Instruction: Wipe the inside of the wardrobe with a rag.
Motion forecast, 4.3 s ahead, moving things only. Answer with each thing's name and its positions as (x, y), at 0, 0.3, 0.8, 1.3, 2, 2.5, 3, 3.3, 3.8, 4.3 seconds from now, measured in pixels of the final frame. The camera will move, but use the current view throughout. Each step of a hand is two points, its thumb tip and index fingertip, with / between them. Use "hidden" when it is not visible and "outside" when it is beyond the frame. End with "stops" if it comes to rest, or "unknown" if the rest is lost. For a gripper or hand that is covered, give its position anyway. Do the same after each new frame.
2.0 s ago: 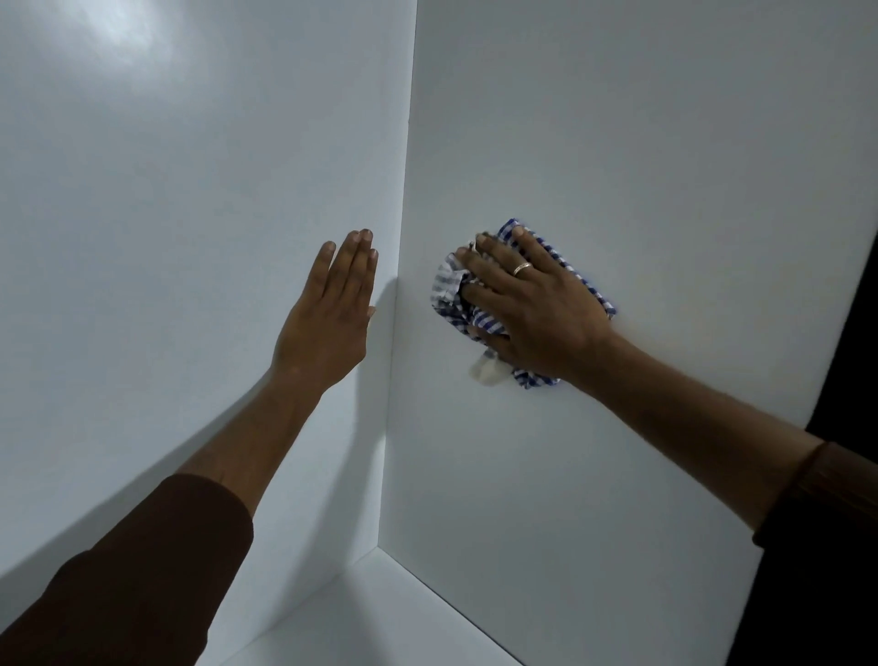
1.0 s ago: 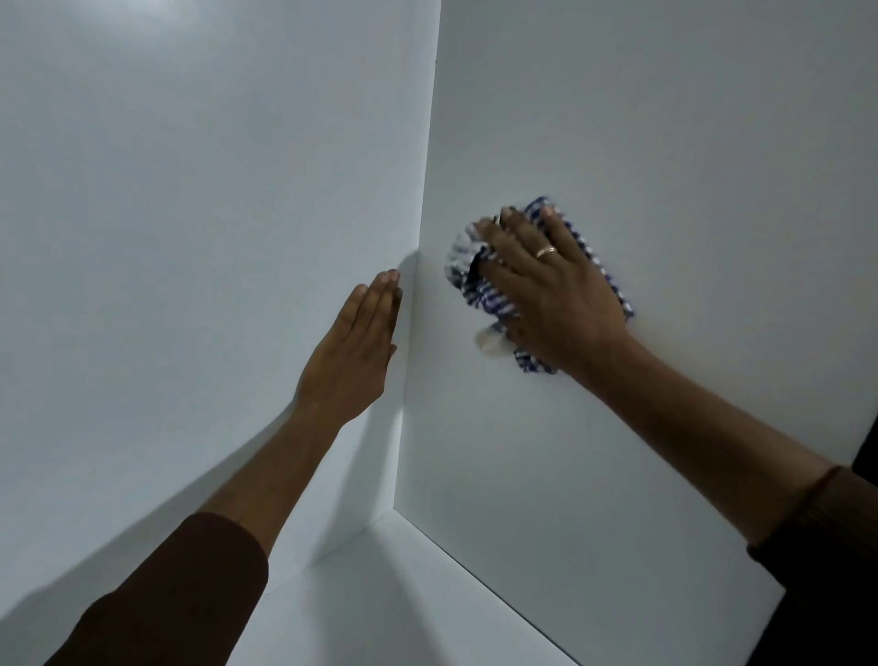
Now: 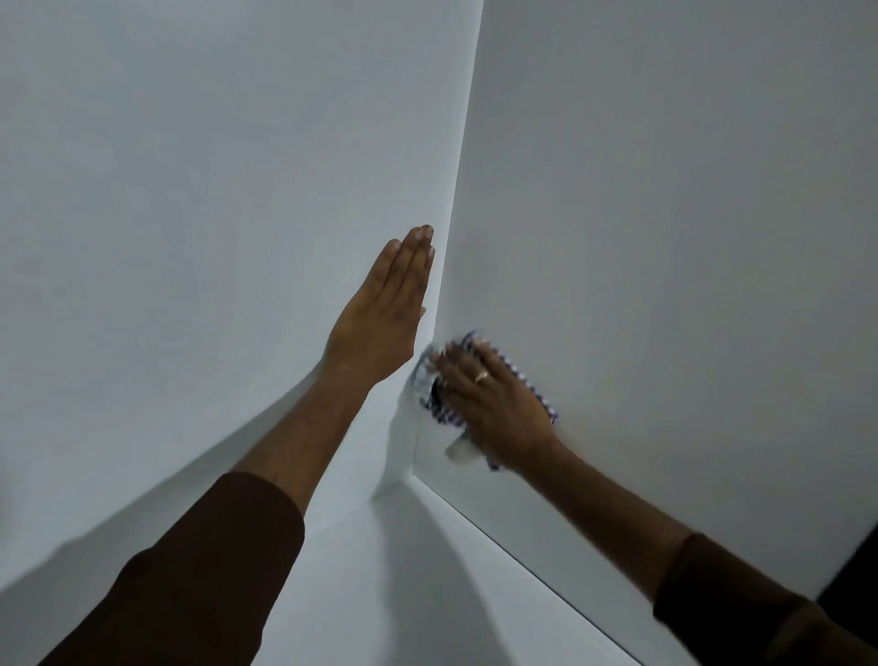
blue and white checked rag: (476, 397) (471, 499) (538, 475) (637, 506) (690, 635) (719, 535) (738, 377) outside outside outside
left hand: (433, 300)/(426, 238) (430, 301)/(425, 241) (431, 316)/(432, 256) (546, 403)/(525, 344) (570, 427)/(537, 366) (620, 328)/(599, 267) (638, 224)/(634, 154) (669, 217)/(650, 142) (678, 170)/(657, 101) (701, 74)/outside
right hand: (471, 420)/(454, 374) (467, 518)/(463, 495) (529, 507)/(515, 477) (616, 521)/(595, 483) (673, 617)/(636, 589) (711, 547)/(657, 519) (740, 394)/(673, 354) outside outside outside

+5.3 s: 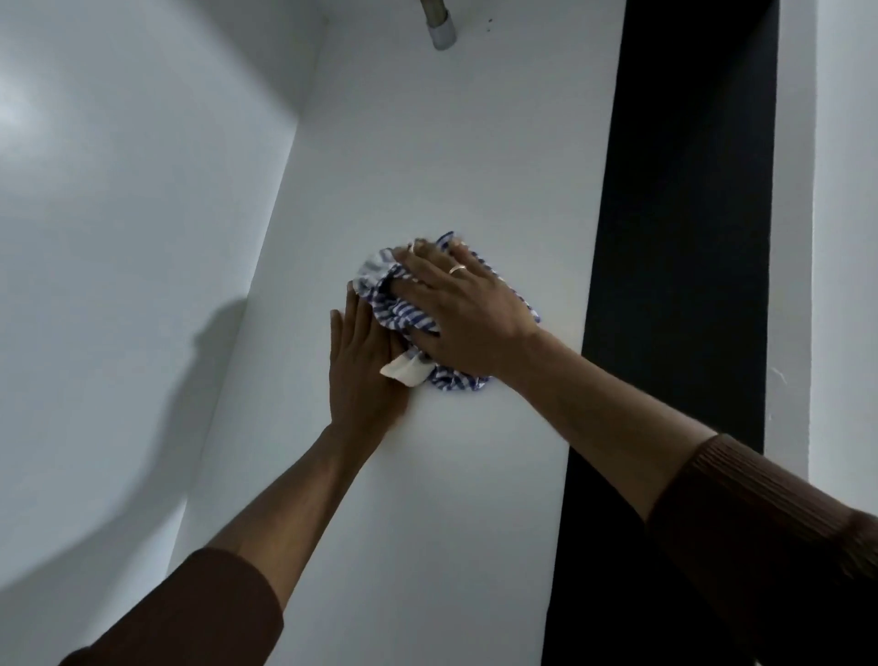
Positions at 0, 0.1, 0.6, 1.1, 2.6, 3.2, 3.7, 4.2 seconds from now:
blue and white checked rag: (436, 310) (457, 290) (440, 237) (464, 201) (488, 311) outside outside outside
left hand: (410, 335)/(382, 287) (397, 328)/(377, 282) (391, 322)/(378, 278) (407, 217)/(394, 175) (447, 341)/(418, 285) outside outside outside
right hand: (415, 328)/(405, 280) (448, 281)/(442, 228) (420, 244)/(416, 200) (451, 182)/(450, 134) (457, 320)/(450, 269) outside outside outside

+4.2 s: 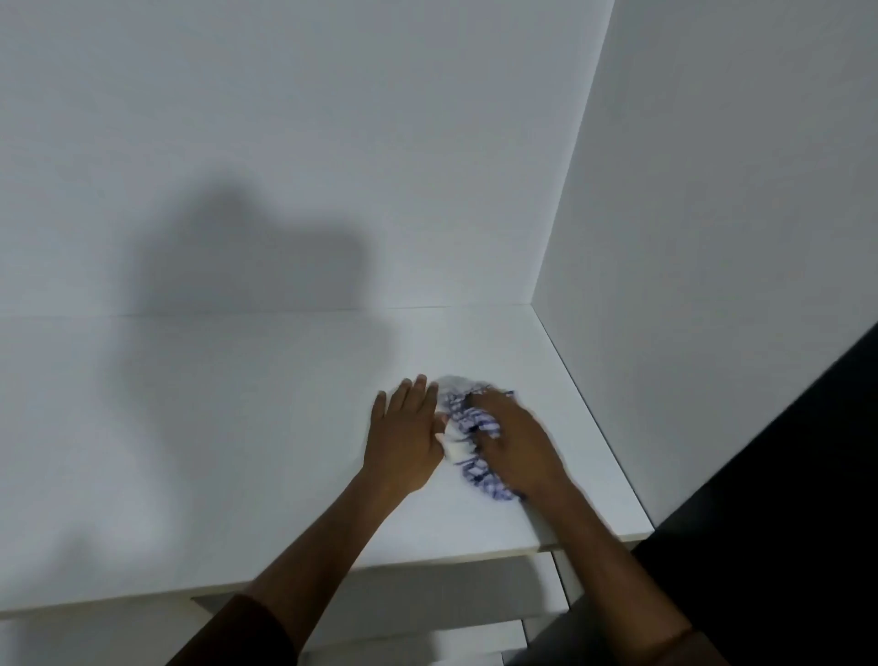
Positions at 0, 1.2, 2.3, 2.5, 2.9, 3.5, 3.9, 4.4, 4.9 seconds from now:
blue and white checked rag: (476, 434) (428, 341) (399, 378) (462, 389) (388, 432) (356, 490) (429, 479) (414, 447) (299, 433)
left hand: (437, 419)/(431, 389) (410, 362)/(406, 348) (341, 362)/(333, 336) (346, 376)/(337, 350) (353, 407)/(345, 369) (312, 445)/(303, 401) (265, 466)/(253, 429) (214, 430)/(211, 400) (214, 405)/(217, 378)
right hand: (484, 416)/(473, 395) (429, 334)/(417, 321) (386, 380)/(379, 362) (466, 381)/(456, 364) (402, 426)/(389, 400) (348, 476)/(343, 443) (396, 480)/(407, 448) (392, 444)/(407, 419) (306, 411)/(308, 388)

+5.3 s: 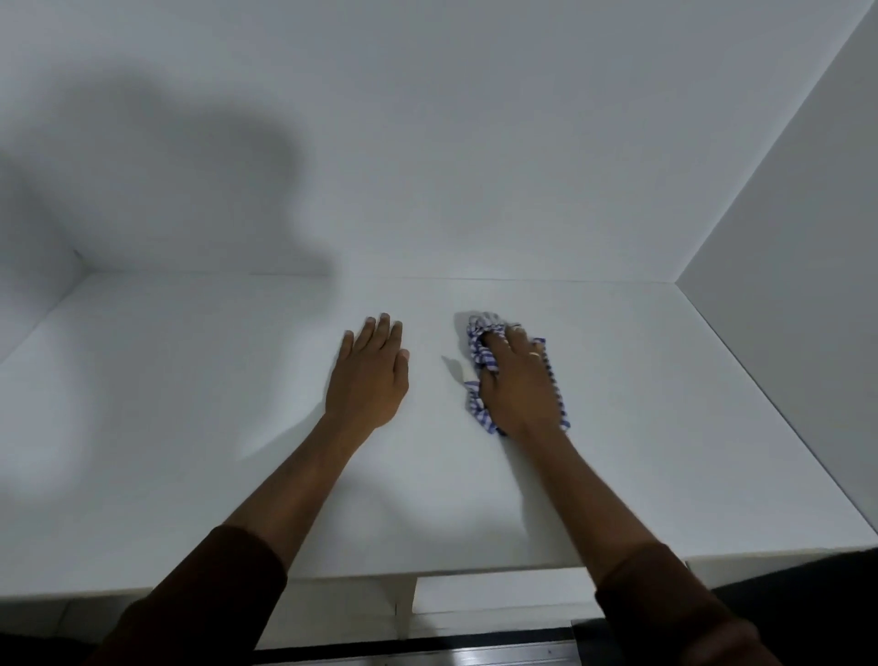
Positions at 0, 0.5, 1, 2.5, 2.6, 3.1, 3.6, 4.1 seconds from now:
blue and white checked rag: (509, 373) (551, 322) (457, 322) (399, 376) (381, 391) (383, 439) (483, 477) (368, 469)
left hand: (399, 350)/(393, 323) (396, 347)/(381, 322) (397, 346)/(382, 325) (320, 383)/(309, 345) (316, 393)/(312, 347) (293, 423)/(294, 380) (275, 440)/(275, 397) (177, 443)/(182, 399)
right hand: (486, 371)/(482, 341) (538, 316)/(537, 307) (471, 304)/(458, 286) (375, 374)/(359, 342) (354, 388)/(336, 359) (358, 436)/(350, 398) (442, 474)/(446, 431) (361, 458)/(362, 416)

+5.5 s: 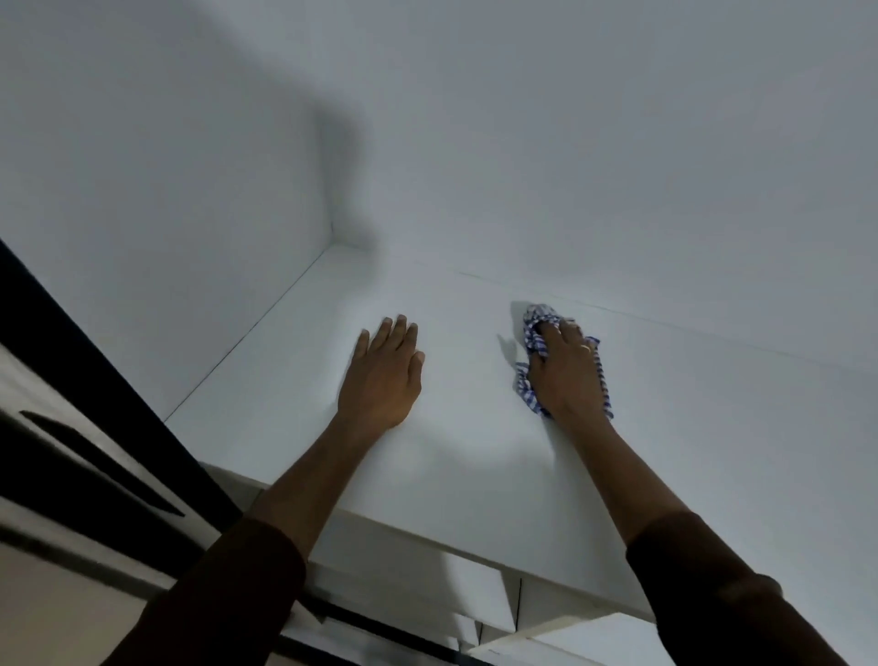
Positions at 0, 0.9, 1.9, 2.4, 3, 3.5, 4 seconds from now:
blue and white checked rag: (558, 361) (462, 304) (352, 303) (316, 333) (284, 404) (317, 430) (389, 421)
left hand: (413, 350)/(409, 322) (407, 347)/(399, 320) (333, 359)/(300, 336) (315, 339)/(261, 310) (248, 404)/(191, 388) (271, 426)/(234, 393) (319, 459)/(284, 424)
right hand: (539, 353)/(543, 339) (457, 301)/(447, 281) (343, 295)/(326, 272) (292, 340)/(273, 317) (234, 417)/(211, 406) (283, 437)/(257, 426) (369, 430)/(341, 400)

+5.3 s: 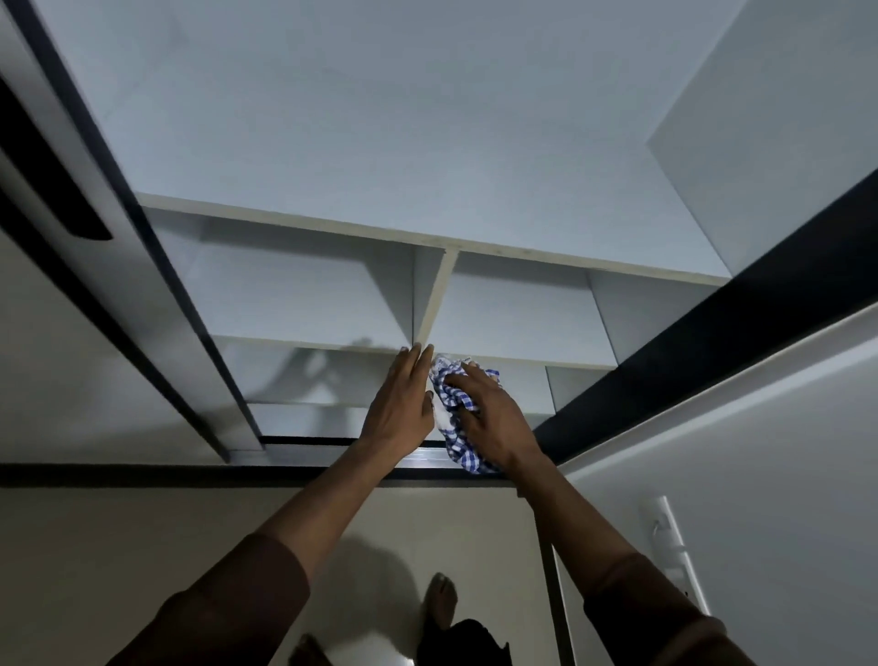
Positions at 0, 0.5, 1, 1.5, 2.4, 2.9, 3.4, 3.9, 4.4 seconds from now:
blue and white checked rag: (465, 413) (576, 396) (593, 337) (566, 329) (625, 328) (619, 333) (612, 313) (605, 297) (596, 268)
left hand: (426, 389)/(429, 340) (505, 370)/(505, 332) (511, 333)/(511, 308) (527, 312)/(526, 293) (531, 315)/(526, 296) (536, 308)/(527, 284) (536, 302)/(526, 278) stops
right hand: (468, 405)/(452, 372) (575, 388)/(564, 365) (594, 331)/(587, 312) (566, 325)/(558, 321) (605, 330)/(614, 314) (594, 334)/(603, 315) (594, 307)/(597, 291) (587, 293)/(594, 281) (582, 266)/(586, 258)

